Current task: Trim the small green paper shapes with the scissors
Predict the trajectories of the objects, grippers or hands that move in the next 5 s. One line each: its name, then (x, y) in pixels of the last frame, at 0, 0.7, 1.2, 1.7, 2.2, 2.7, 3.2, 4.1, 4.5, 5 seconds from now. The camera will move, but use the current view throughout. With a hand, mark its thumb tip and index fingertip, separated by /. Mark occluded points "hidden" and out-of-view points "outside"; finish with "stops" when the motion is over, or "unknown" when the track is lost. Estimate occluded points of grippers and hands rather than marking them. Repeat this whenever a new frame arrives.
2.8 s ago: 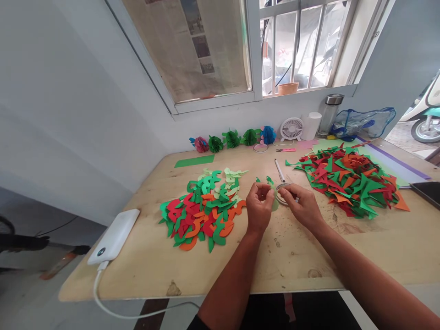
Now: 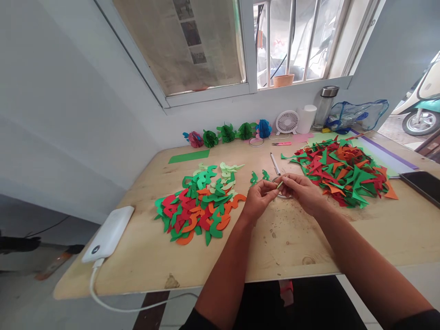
light green paper shape: (279, 186) (277, 189) (274, 188) (276, 188) (276, 185) (263, 188) (264, 188) (279, 194) (289, 199) (286, 200)
left hand: (281, 191)/(277, 190) (281, 191)/(275, 190) (278, 188)/(272, 188) (278, 189)/(273, 187) (274, 189)/(272, 191) (266, 185)/(263, 186) (269, 186)/(266, 187) (279, 194)/(276, 195) (282, 201)/(284, 203) (280, 202)/(282, 203)
right hand: (281, 178)/(276, 184) (280, 181)/(278, 186) (278, 182)/(276, 185) (276, 190)/(272, 187) unknown

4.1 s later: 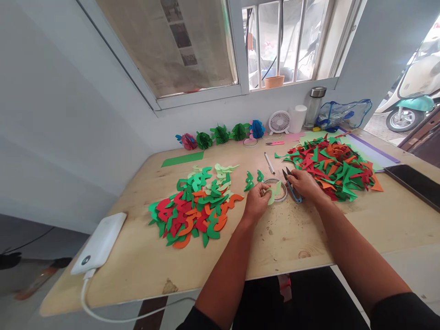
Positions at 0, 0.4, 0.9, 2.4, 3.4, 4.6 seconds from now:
light green paper shape: (274, 192) (283, 196) (281, 197) (271, 195) stops
white tape roll: (275, 191) (273, 190) (274, 193) (274, 177) stops
small blue-handled scissors: (291, 187) (292, 186) (292, 186) (290, 175) (287, 171) (286, 171)
left hand: (274, 192)/(271, 193) (277, 199)/(279, 200) (275, 200)/(277, 200) (270, 184)/(265, 183) stops
right hand: (288, 178)/(290, 184) (288, 178)/(290, 185) (289, 179)/(291, 185) (288, 164)/(284, 173) (285, 166)/(279, 178) (285, 166)/(280, 178)

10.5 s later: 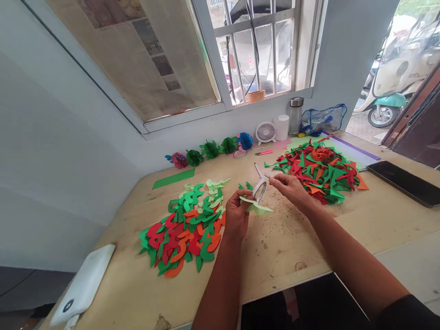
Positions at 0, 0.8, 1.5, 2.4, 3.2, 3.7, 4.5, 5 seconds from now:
light green paper shape: (257, 206) (256, 205) (253, 205) (248, 203) (274, 196) (263, 200) (258, 198) (254, 196)
white tape roll: (260, 190) (260, 190) (257, 191) (256, 189) (268, 182) (279, 201) stops
small blue-handled scissors: (269, 177) (269, 180) (272, 174) (271, 184) (312, 163) (297, 166) (281, 182) (278, 183)
left hand: (253, 198)/(251, 195) (254, 197)/(251, 195) (249, 196)/(247, 194) (245, 196)/(243, 192) (272, 188)/(271, 187) (262, 195)/(259, 192) (254, 193)/(250, 184) (248, 193)/(244, 189)
right hand: (269, 180)/(271, 188) (268, 181)/(270, 190) (269, 179)/(274, 186) (266, 189)/(268, 191) (297, 162)/(299, 167) (283, 170)/(288, 173) (270, 188)/(274, 190) (267, 190)/(271, 191)

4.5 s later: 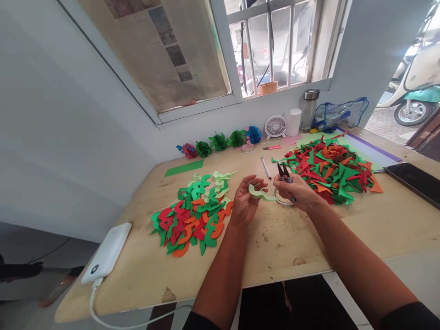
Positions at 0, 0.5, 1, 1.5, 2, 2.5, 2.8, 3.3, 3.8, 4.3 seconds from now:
light green paper shape: (261, 193) (257, 190) (258, 186) (265, 192) (266, 195) (265, 194) (266, 199) (264, 203) (261, 199) (259, 202)
small blue-handled scissors: (286, 179) (283, 180) (282, 180) (280, 180) (279, 179) (277, 180) (276, 180) (275, 181) stops
left hand: (257, 188)/(254, 178) (252, 187)/(248, 183) (256, 188)/(251, 186) (271, 192)/(267, 188) (271, 190)/(267, 192) (271, 191)/(267, 195) (273, 190)/(268, 194) (267, 191)/(265, 195) stops
right hand: (273, 184)/(278, 187) (271, 186)/(275, 187) (269, 185)/(274, 186) (268, 185)/(273, 187) (268, 184)/(274, 186) (265, 185)/(272, 188) (265, 185)/(271, 188) stops

